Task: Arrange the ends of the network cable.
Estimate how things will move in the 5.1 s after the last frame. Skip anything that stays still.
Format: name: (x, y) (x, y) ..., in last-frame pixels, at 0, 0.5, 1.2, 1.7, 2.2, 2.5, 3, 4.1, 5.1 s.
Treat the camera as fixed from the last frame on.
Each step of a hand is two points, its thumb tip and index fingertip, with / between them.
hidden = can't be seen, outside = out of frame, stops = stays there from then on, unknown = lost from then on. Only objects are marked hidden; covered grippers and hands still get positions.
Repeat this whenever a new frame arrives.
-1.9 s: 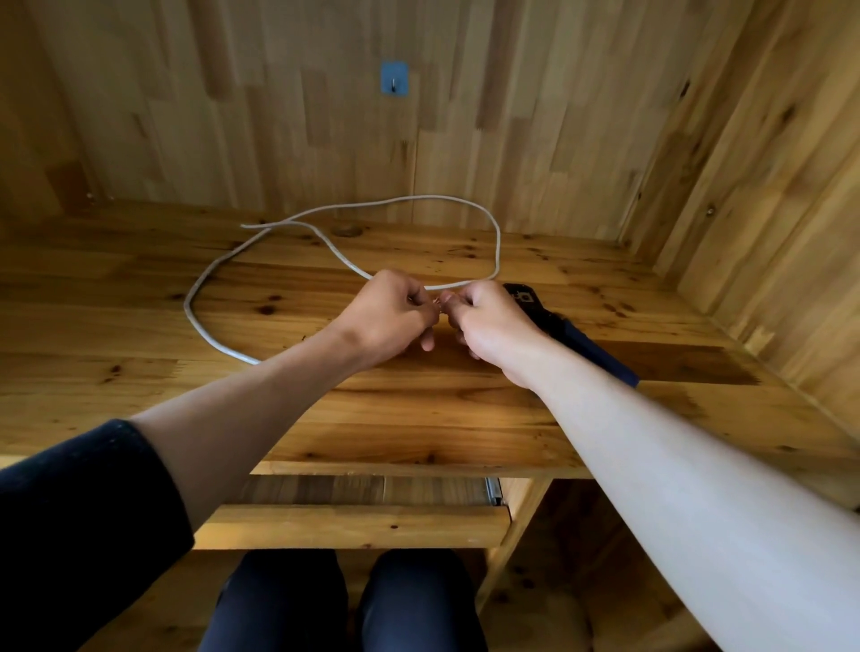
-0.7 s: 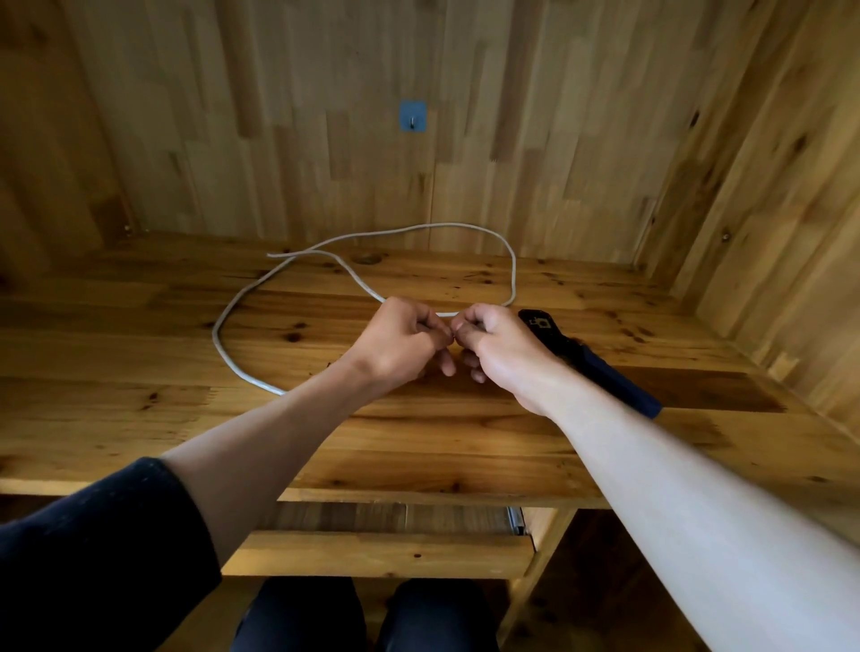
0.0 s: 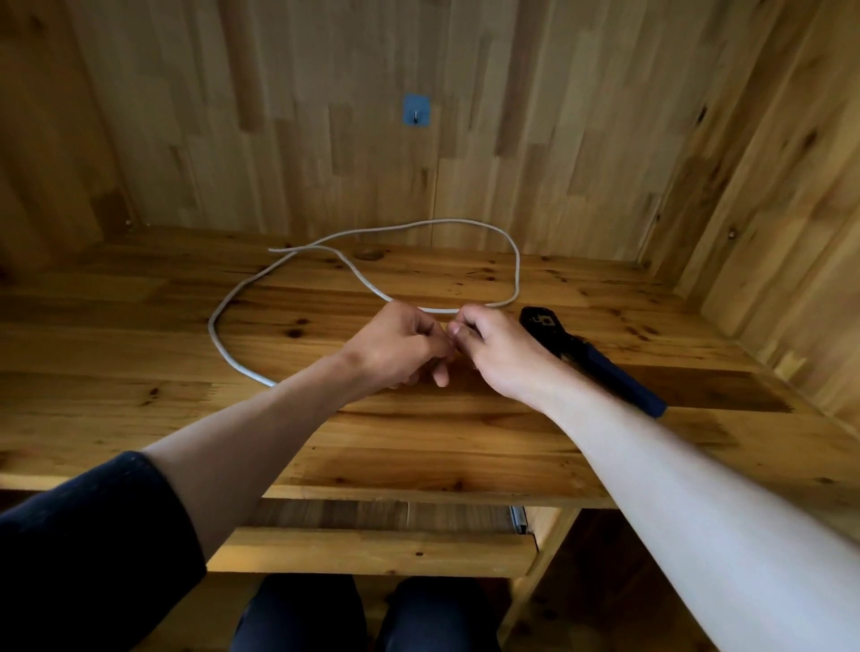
left hand: (446, 347)/(448, 368) (448, 346)/(454, 356) (442, 347)/(450, 364) (439, 345)/(444, 364) (433, 356)/(433, 377) (433, 353)/(432, 375) (437, 351)/(439, 369) (436, 352)/(437, 355) (434, 344)/(435, 345)
right hand: (446, 319)/(450, 342) (448, 313)/(449, 343) (435, 319)/(441, 353) (442, 323)/(447, 351) (459, 338)/(447, 342) (453, 360)/(444, 338) (450, 369)/(442, 348) (440, 344)/(435, 352) (439, 342)/(433, 355)

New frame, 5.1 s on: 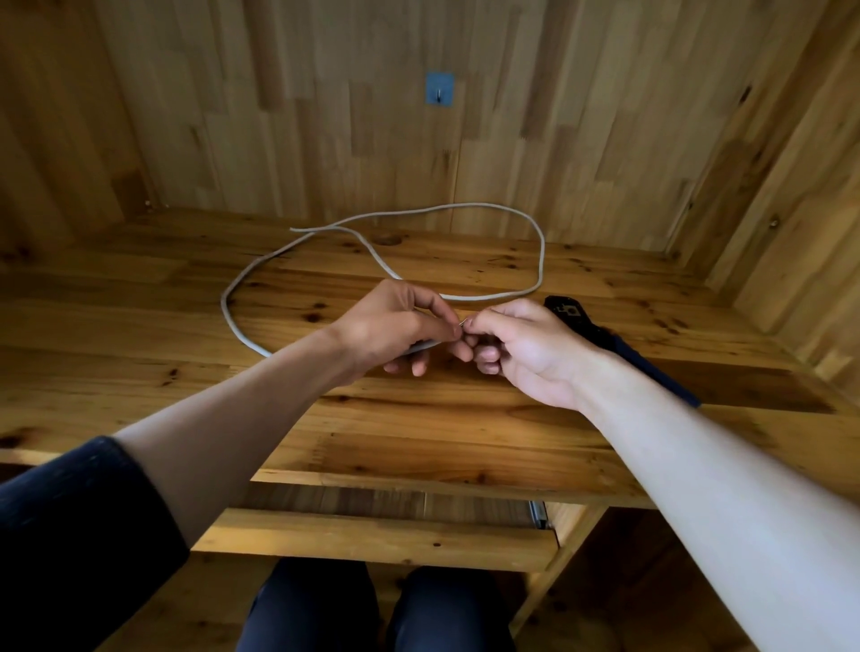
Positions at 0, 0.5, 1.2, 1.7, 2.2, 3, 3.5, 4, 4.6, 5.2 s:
left hand: (456, 332)/(457, 333) (451, 324)/(451, 332) (455, 315)/(459, 330) (456, 311)/(462, 327) (461, 314)/(459, 331) (457, 335)/(457, 351) (453, 341)/(450, 355) (457, 338)/(450, 358) (454, 345)/(455, 361) (453, 355)/(451, 372)
right hand: (461, 330)/(455, 343) (463, 321)/(458, 332) (468, 312)/(463, 323) (469, 309)/(460, 324) (464, 306)/(458, 319) (463, 313)/(466, 334) (456, 332)/(463, 352) (457, 336)/(465, 355) (452, 353)/(449, 355) (459, 344)/(464, 367)

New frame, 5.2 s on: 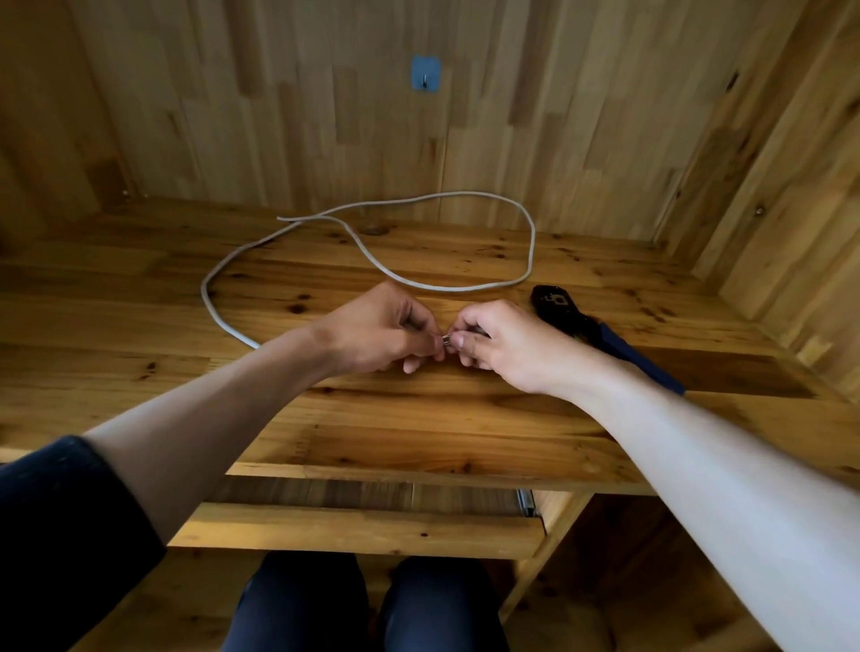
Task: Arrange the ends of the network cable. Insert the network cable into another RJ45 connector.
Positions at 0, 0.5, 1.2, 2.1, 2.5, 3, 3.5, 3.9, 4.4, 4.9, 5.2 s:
clear RJ45 connector: hidden hidden hidden hidden hidden hidden (482, 334) (471, 328) (471, 330) (469, 324) (469, 320)
left hand: (439, 345)/(437, 362) (438, 340)/(440, 346) (437, 329)/(442, 342) (442, 324)/(438, 337) (448, 326)/(440, 340) (455, 329)/(449, 344) (454, 328)/(450, 344) (451, 326)/(449, 341) (450, 328)/(453, 343) (453, 318)/(456, 345) (455, 319)/(451, 328)
right hand: (445, 334)/(450, 357) (445, 334)/(449, 346) (451, 330)/(450, 334) (451, 320)/(446, 331) (452, 320)/(448, 334) (478, 331)/(452, 316) (468, 352)/(464, 323) (459, 342)/(461, 329) (460, 343)/(460, 334) (461, 337)/(456, 327) (466, 329)/(457, 316)

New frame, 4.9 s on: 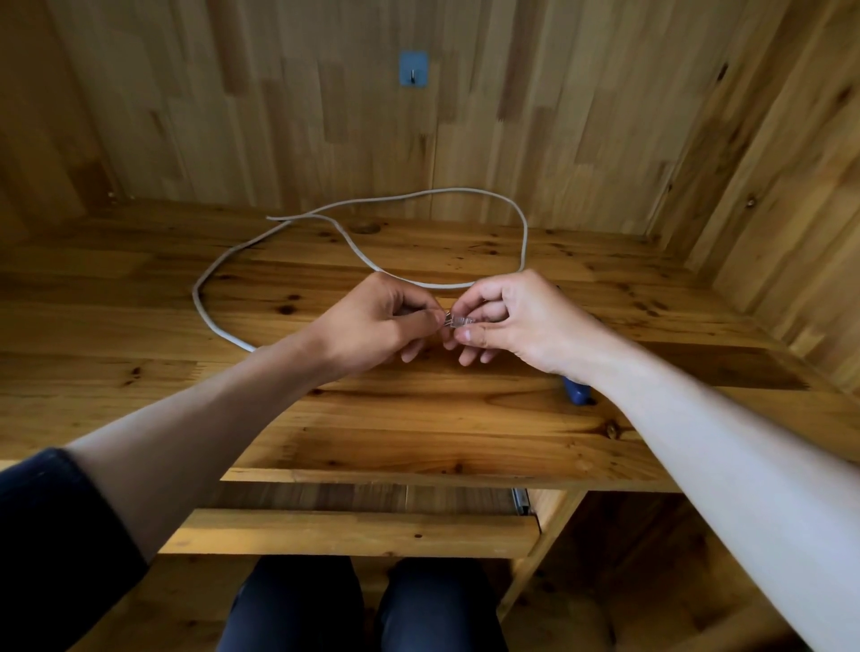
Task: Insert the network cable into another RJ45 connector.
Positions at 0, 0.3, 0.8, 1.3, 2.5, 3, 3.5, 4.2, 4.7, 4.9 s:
left hand: (444, 316)/(446, 344) (445, 317)/(441, 327) (441, 321)/(438, 328) (440, 324)/(435, 332) (428, 340)/(432, 354) (443, 332)/(442, 342) (442, 325)/(442, 336) (444, 323)/(451, 336) (441, 326)/(448, 335) (447, 332)/(446, 344)
right hand: (452, 335)/(446, 325) (457, 327)/(447, 314) (460, 326)/(452, 314) (458, 328)/(449, 318) (462, 326)/(450, 321) (462, 326)/(448, 315) (460, 322)/(446, 312) (464, 321)/(451, 314) (462, 323)/(449, 320) (460, 328)/(446, 328)

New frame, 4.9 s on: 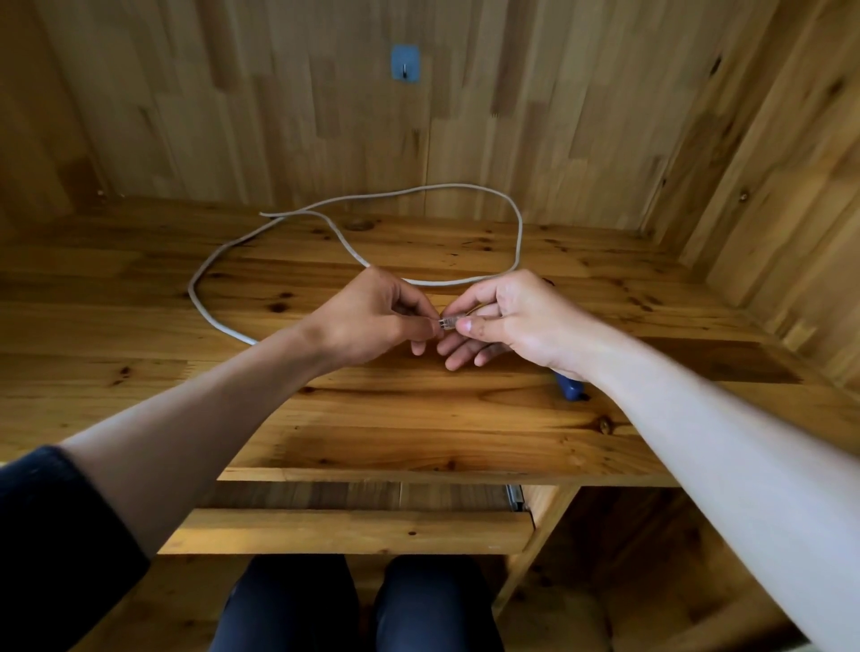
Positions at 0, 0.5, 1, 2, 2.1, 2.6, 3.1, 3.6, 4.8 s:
left hand: (440, 329)/(440, 340) (434, 338)/(441, 343) (435, 339)/(445, 346) (439, 333)/(434, 358) stops
right hand: (453, 325)/(439, 324) (456, 326)/(442, 326) (458, 328)/(444, 331) (463, 326)/(450, 329) (463, 325)/(449, 328) (460, 326)/(448, 334) (457, 331)/(444, 329) (454, 336)/(445, 342) (462, 329)/(454, 343)

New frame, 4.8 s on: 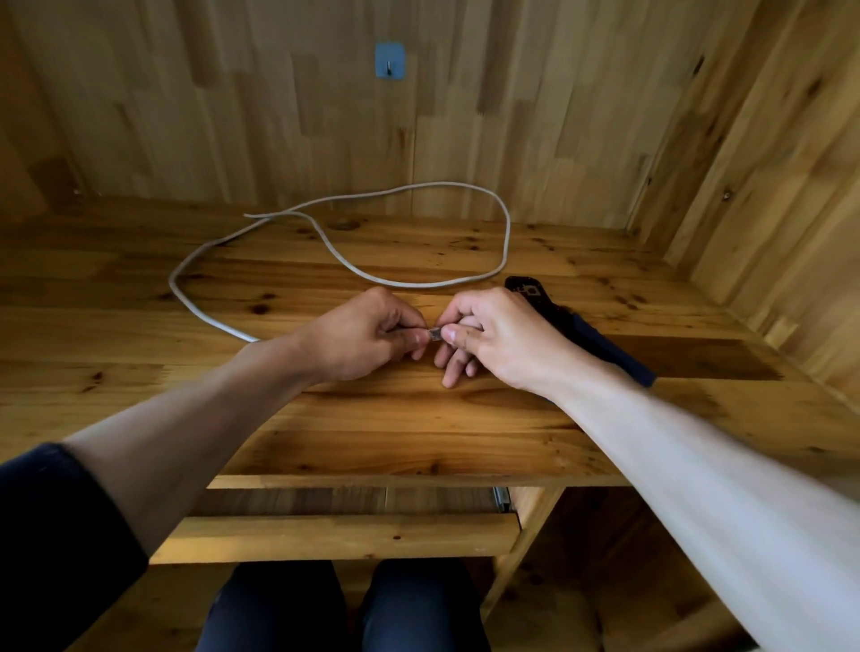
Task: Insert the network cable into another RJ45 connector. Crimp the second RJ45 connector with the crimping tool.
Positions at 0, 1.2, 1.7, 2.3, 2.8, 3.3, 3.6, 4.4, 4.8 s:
clear RJ45 connector: (435, 333) (443, 321) (455, 310) (465, 313) (462, 299) (456, 277) (454, 264) (448, 266) (443, 271)
blue-handled crimping tool: (562, 319) (562, 319) (562, 319) (550, 333) (532, 290) (521, 287) (508, 304) (520, 298) (517, 301)
left hand: (429, 337)/(416, 362) (444, 329)/(441, 333) (450, 312)/(452, 312) (464, 310)/(466, 314) (461, 298)/(463, 306) (450, 277)/(458, 279) (447, 264)/(448, 275) (442, 262)/(443, 268) (440, 268)/(440, 283)
right hand: (446, 330)/(438, 343) (455, 320)/(434, 326) (500, 310)/(489, 290) (515, 346)/(571, 309) (493, 300)/(510, 310) (531, 317)/(486, 292) (528, 335)/(480, 317) (531, 325)/(489, 326) (526, 330)/(489, 327)

